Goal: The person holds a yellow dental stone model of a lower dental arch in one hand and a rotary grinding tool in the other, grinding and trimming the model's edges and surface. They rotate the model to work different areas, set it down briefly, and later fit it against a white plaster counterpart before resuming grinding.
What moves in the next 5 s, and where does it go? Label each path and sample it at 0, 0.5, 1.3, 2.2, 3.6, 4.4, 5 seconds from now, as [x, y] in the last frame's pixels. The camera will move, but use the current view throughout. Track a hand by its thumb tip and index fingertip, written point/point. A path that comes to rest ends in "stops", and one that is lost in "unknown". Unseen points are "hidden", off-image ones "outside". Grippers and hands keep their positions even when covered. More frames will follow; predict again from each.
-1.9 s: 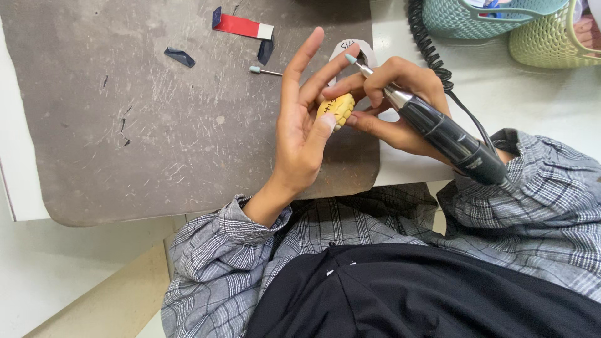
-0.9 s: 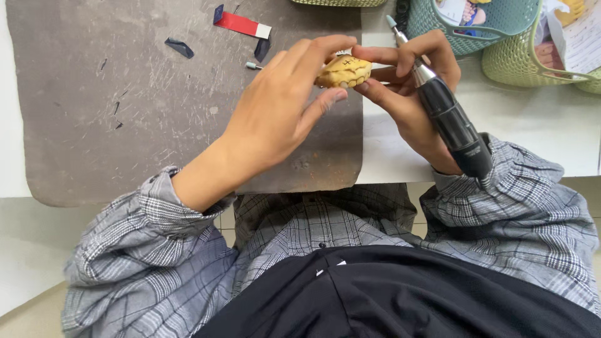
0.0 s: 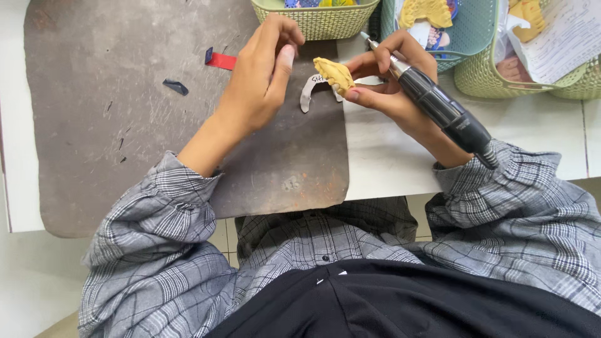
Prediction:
yellow dental stone model: [334, 74] [350, 73] [346, 80] [339, 92] [339, 93] [339, 100] [346, 103]
white plaster dental model: [319, 84] [305, 83] [315, 76] [324, 91] [333, 104] [340, 110] [344, 114]
black rotary grinding tool: [436, 102] [440, 115] [442, 119] [430, 136] [435, 141] [430, 145] [428, 156]
left hand: [291, 52]/[295, 36] [313, 83]/[322, 73] [297, 77]/[315, 57] [334, 125]/[314, 90] [338, 133]/[330, 110] [344, 139]/[337, 113] [337, 133]/[327, 91]
right hand: [352, 90]/[381, 64] [365, 93]/[400, 69] [362, 100]/[393, 83] [351, 117]/[377, 96] [360, 114]/[384, 104] [352, 129]/[380, 108] [358, 130]/[392, 107]

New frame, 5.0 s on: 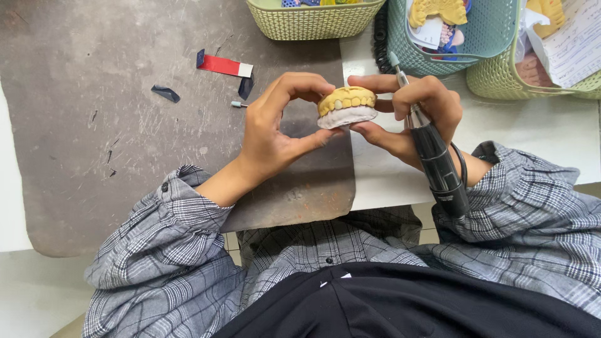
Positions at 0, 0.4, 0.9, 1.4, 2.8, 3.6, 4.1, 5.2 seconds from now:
yellow dental stone model: [347, 99] [342, 104] [342, 107] [353, 106] [325, 110] [321, 120] [338, 131] [347, 166]
white plaster dental model: [347, 116] [342, 120] [341, 125] [347, 124] [330, 127] [326, 131] [355, 122] [354, 148]
black rotary grinding tool: [432, 153] [429, 155] [419, 161] [421, 162] [422, 162] [420, 157] [439, 104] [418, 104]
left hand: [338, 130]/[327, 86] [340, 136]/[331, 92] [340, 138]/[336, 91] [338, 139]/[349, 102] [345, 139]/[315, 90] [346, 140]/[321, 109] [340, 148]/[338, 93] [326, 174]/[340, 120]
right hand: [359, 127]/[395, 103] [358, 133]/[395, 107] [350, 143]/[383, 118] [355, 143]/[394, 114] [354, 129]/[387, 109] [349, 129]/[377, 108] [367, 109]/[373, 112] [366, 133]/[332, 138]

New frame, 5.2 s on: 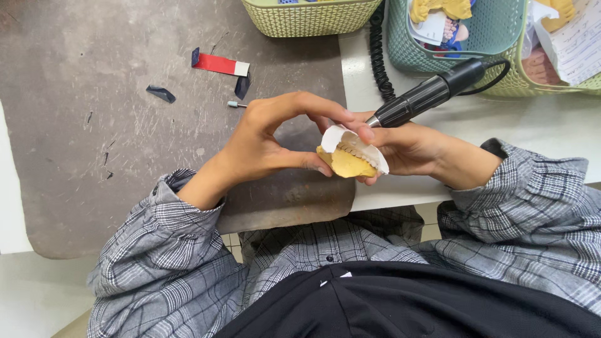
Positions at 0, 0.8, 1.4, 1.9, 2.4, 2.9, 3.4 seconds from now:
yellow dental stone model: [347, 162] [355, 155] [353, 155] [352, 145] [353, 133] [344, 117] [326, 112]
white plaster dental model: [355, 145] [354, 135] [350, 136] [350, 126] [353, 112] [348, 99] [367, 100]
black rotary grinding tool: [421, 99] [467, 152] [469, 154] [466, 154] [465, 155] [455, 153] [461, 128]
left hand: [327, 172]/[341, 117] [340, 173]/[325, 122] [344, 178]/[322, 127] [340, 161]/[319, 120] [335, 146]/[318, 103] [332, 129]/[328, 77] [320, 109]/[331, 81]
right hand: [367, 129]/[333, 134] [389, 166]/[419, 113] [379, 155]/[416, 117] [379, 147]/[416, 112] [375, 138]/[420, 106] [381, 119]/[415, 98] [374, 96]/[413, 82]

